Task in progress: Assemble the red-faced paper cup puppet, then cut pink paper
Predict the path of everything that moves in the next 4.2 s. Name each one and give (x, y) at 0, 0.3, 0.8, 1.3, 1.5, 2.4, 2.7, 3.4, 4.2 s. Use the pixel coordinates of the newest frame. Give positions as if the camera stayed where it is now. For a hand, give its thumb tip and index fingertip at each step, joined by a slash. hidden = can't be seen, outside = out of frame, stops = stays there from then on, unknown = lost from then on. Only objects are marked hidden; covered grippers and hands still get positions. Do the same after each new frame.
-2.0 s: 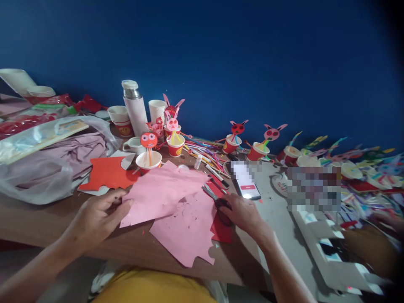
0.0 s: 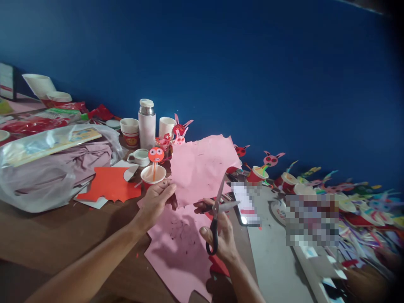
pink paper sheet with cut edges: (202, 167) (205, 172) (203, 177) (183, 150) (182, 150) (202, 168) (203, 169) (203, 169) (200, 171)
black-handled scissors: (215, 215) (213, 220) (208, 224) (193, 223) (191, 223) (194, 227) stops
left hand: (178, 185)/(175, 197) (182, 190)/(180, 201) (191, 203)/(190, 192) (170, 184)/(168, 184) (169, 183)/(168, 181) (186, 201)/(184, 195) (187, 202)/(186, 194) (187, 201)/(186, 193) (186, 200)/(185, 191)
right hand: (202, 230)/(203, 202) (196, 232)/(206, 200) (192, 231)/(206, 200) (185, 249)/(186, 222) (185, 247)/(184, 227) stops

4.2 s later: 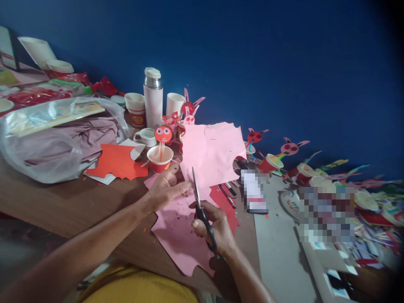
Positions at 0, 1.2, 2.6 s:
pink paper sheet with cut edges: (211, 154) (206, 159) (199, 167)
left hand: (194, 184)/(192, 174) (194, 186)/(190, 180) (191, 177)/(186, 180)

